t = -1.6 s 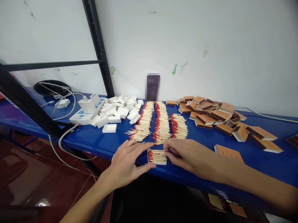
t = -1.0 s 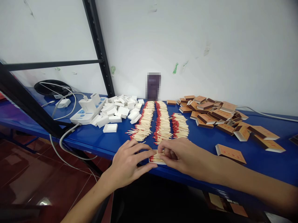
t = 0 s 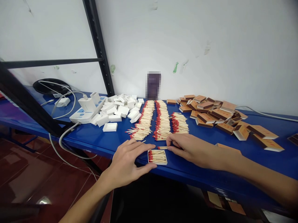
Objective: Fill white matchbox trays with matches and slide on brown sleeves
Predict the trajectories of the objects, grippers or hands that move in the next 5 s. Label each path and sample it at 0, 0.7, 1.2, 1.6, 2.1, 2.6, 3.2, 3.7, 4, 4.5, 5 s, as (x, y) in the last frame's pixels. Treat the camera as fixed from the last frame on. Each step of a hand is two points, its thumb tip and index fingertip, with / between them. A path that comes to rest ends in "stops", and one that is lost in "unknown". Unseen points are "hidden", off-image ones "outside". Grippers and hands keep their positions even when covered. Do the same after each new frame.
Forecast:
small bunch of red-tipped matches: (162, 148) (164, 148) (164, 148) (165, 146) (163, 145) (162, 145) (163, 143) (157, 151) (157, 154) hidden hidden
right hand: (168, 147)/(172, 150) (170, 147)/(175, 151) (170, 148)/(175, 152) (172, 147)/(175, 151) (170, 144)/(172, 149) (170, 144)/(171, 148) (169, 144)/(172, 149) (166, 153)/(170, 156) (162, 154)/(165, 157) (163, 158)/(160, 157) (166, 160)/(160, 158)

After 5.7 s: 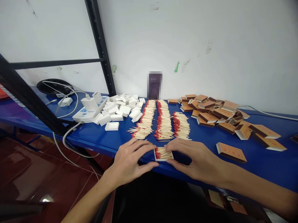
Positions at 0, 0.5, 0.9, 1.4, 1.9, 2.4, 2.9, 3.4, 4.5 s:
left hand: (158, 164)/(157, 148) (157, 163)/(158, 150) (156, 160)/(160, 153) (155, 160)/(162, 155) (155, 160)/(161, 153) (155, 161)/(163, 156) (155, 161)/(163, 155) (155, 160)/(163, 152) (159, 162)/(161, 155)

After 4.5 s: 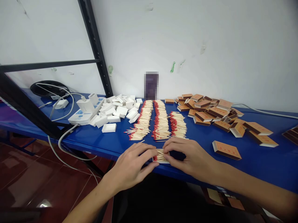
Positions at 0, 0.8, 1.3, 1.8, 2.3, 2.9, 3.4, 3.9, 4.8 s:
brown matchbox sleeve: (227, 150) (227, 150) (227, 150) (227, 150) (207, 156) (185, 163) (183, 159) (179, 157) (175, 159)
right hand: (166, 154)/(164, 157) (163, 150)/(163, 154) (163, 155)/(165, 158) (162, 153)/(165, 156) (193, 146)/(186, 144) (191, 168)/(185, 156) (185, 166)/(180, 154) (182, 162)/(180, 153) (175, 168)/(175, 158)

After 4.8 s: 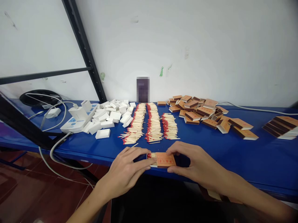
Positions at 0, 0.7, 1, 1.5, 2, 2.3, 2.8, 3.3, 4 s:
brown matchbox sleeve: (166, 160) (160, 160) (161, 160) (161, 161) (157, 160) (157, 158) (158, 157) outside (269, 130)
left hand: (146, 165)/(157, 160) (150, 167)/(153, 157) (149, 165)/(154, 158) (150, 166)/(152, 151) (150, 167)/(150, 156) (148, 167)/(149, 154) (148, 167)/(151, 153) (146, 163)/(150, 156) (147, 163)/(150, 156)
right hand: (168, 168)/(167, 158) (163, 169)/(163, 159) (171, 168)/(164, 157) (168, 167)/(163, 157) (164, 167)/(156, 155) (164, 166)/(157, 153) (164, 165)/(158, 155) outside (265, 133)/(264, 132)

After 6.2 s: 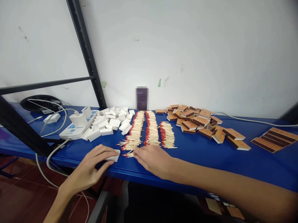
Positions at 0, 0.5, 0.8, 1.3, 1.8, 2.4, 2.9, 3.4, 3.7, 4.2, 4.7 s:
white matchbox tray: (113, 156) (113, 160) (122, 175) (145, 168) (155, 165) (156, 164) (155, 165) (157, 172) stops
small bunch of red-tipped matches: (130, 154) (130, 155) (132, 155) (165, 160) (169, 159) stops
left hand: (112, 160)/(119, 155) (115, 162)/(118, 153) (123, 175)/(128, 167) (147, 173)/(150, 165) (148, 167)/(150, 159) (141, 158)/(148, 155) (148, 169)/(150, 154) (151, 179)/(153, 166) stops
right hand: (136, 155)/(138, 158) (135, 156)/(135, 155) (136, 156)/(137, 156) (168, 161)/(167, 162) (177, 161)/(174, 164) (174, 161)/(173, 163) (176, 161)/(175, 163) (173, 161)/(172, 164) (172, 162)/(169, 164) (178, 156)/(177, 159) (176, 156)/(175, 159)

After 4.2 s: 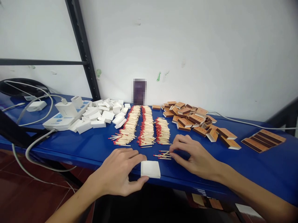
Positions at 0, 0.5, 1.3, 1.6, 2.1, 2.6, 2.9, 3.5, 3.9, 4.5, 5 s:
right hand: (172, 153)/(171, 156) (170, 152)/(168, 155) (172, 154)/(172, 156) (175, 155)/(176, 157) (171, 153)/(174, 157) (166, 161)/(158, 158) (169, 161)/(162, 161) (168, 157)/(168, 159) (165, 155)/(167, 156) (169, 154)/(166, 155) (170, 146)/(166, 147)

